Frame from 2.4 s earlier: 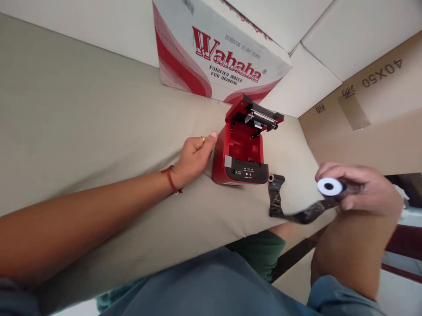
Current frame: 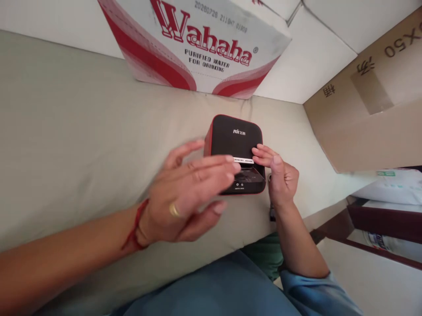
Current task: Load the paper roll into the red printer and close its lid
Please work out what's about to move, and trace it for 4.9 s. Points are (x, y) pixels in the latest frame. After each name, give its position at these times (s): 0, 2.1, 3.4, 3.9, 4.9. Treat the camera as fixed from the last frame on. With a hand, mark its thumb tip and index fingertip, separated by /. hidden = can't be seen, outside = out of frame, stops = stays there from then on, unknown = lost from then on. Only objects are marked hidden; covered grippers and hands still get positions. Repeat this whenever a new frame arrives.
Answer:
thicker black paper roll: hidden (233, 152) (259, 204) stops
thinner black paper roll: (272, 209) (272, 209) (276, 183) (337, 232) (231, 144)
right hand: (276, 155)/(251, 159) (238, 152)/(232, 145) (279, 182)/(272, 177) (329, 231)/(307, 213) (233, 140)/(224, 131)

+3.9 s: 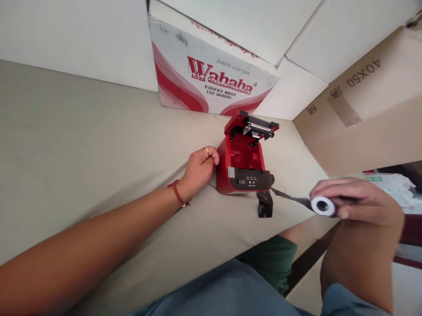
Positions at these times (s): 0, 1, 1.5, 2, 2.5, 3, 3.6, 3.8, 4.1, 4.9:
thinner black paper roll: (328, 207) (241, 153) (246, 153) (246, 153) (246, 153) (246, 153) (246, 153) (246, 153) (246, 153) (248, 157)
left hand: (213, 166)/(216, 164) (244, 190)/(256, 185) (248, 191)/(253, 191) (252, 194)/(260, 193) (243, 190)/(257, 189) (235, 180)/(250, 160) (234, 170)/(223, 128) (236, 171)/(226, 130) (232, 168)/(223, 130) (222, 150)/(221, 137)
right hand: (324, 210)/(306, 201) (242, 150)/(233, 143) (297, 120)/(284, 118) (291, 139)/(267, 140) (277, 160)/(260, 162) (251, 174)/(250, 159) (253, 177)/(252, 157) (255, 175)/(255, 152) (289, 151)/(280, 151) (253, 163)/(247, 156)

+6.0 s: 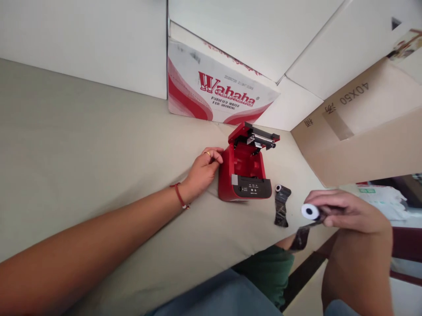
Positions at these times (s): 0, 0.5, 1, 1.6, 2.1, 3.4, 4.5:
thicker black paper roll: hidden (247, 160) (245, 165) (247, 167) hidden hidden (244, 168)
left hand: (219, 163)/(220, 163) (245, 201)/(260, 192) (247, 203)/(264, 198) (248, 205)/(262, 202) (247, 210)/(263, 206) (235, 182)/(231, 138) (221, 165)/(219, 165)

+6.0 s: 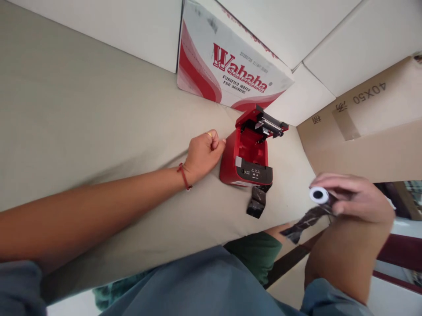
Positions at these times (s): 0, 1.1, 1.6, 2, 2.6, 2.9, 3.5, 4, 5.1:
left hand: (223, 141)/(213, 148) (249, 182)/(258, 178) (251, 185)/(255, 185) (251, 186)/(261, 183) (236, 151)/(251, 147) (238, 153)/(248, 147) (236, 158)/(243, 114) (238, 160)/(238, 122) (218, 154)/(221, 156)

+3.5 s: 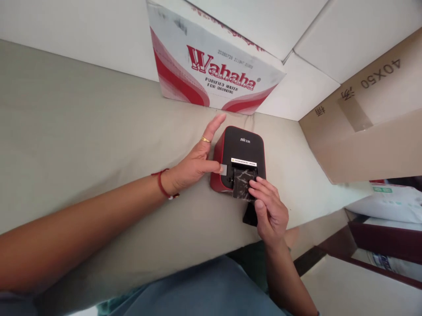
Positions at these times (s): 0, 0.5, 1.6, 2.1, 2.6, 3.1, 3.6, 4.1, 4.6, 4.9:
thicker black paper roll: (251, 214) (251, 214) (251, 214) (251, 214) (251, 214) (251, 214) (251, 214) (251, 214) (248, 173) (246, 150)
thinner black paper roll: (238, 158) (238, 158) (238, 158) (239, 157) (238, 156) (239, 149) (304, 182) (271, 190) (285, 175) (285, 175)
left hand: (224, 165)/(226, 116) (226, 167)/(224, 125) (207, 161)/(209, 164) (206, 161)/(210, 164) (206, 161)/(211, 164) (207, 161)/(211, 164) (207, 161)/(211, 163) (212, 144)/(211, 150) (216, 146)/(210, 156) (226, 177)/(233, 165)
right hand: (256, 201)/(247, 191) (259, 195)/(248, 190) (262, 156)/(249, 155) (244, 160)/(241, 152) (246, 158)/(237, 149) (245, 155)/(237, 143) (306, 179)/(295, 174) (268, 185)/(263, 178) unknown

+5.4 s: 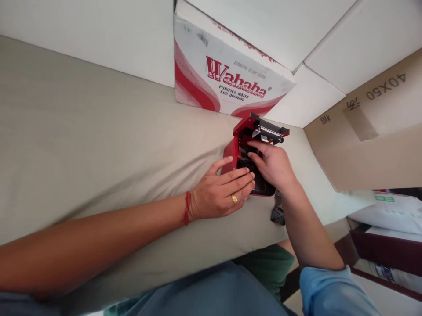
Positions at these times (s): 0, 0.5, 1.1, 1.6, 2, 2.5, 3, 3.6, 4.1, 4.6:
red printer with black lid: (252, 158) (252, 158) (253, 163) (251, 168) (254, 168) (245, 152) (256, 147) (247, 148) (245, 146) (243, 147)
thicker black paper roll: (251, 158) (248, 150) (248, 150) (248, 150) (248, 150) (248, 150) (248, 150) (248, 150) (248, 150) (240, 147)
left hand: (244, 195)/(258, 189) (246, 194)/(254, 195) (247, 200)/(253, 204) unknown
right hand: (250, 153)/(244, 144) (302, 131)/(293, 127) (297, 160)/(272, 155) (278, 169)/(266, 164) (280, 169)/(269, 161) (263, 144)/(256, 138) (270, 168)/(254, 158) (255, 183)/(254, 166) (253, 144)/(243, 145) (246, 150)/(238, 146)

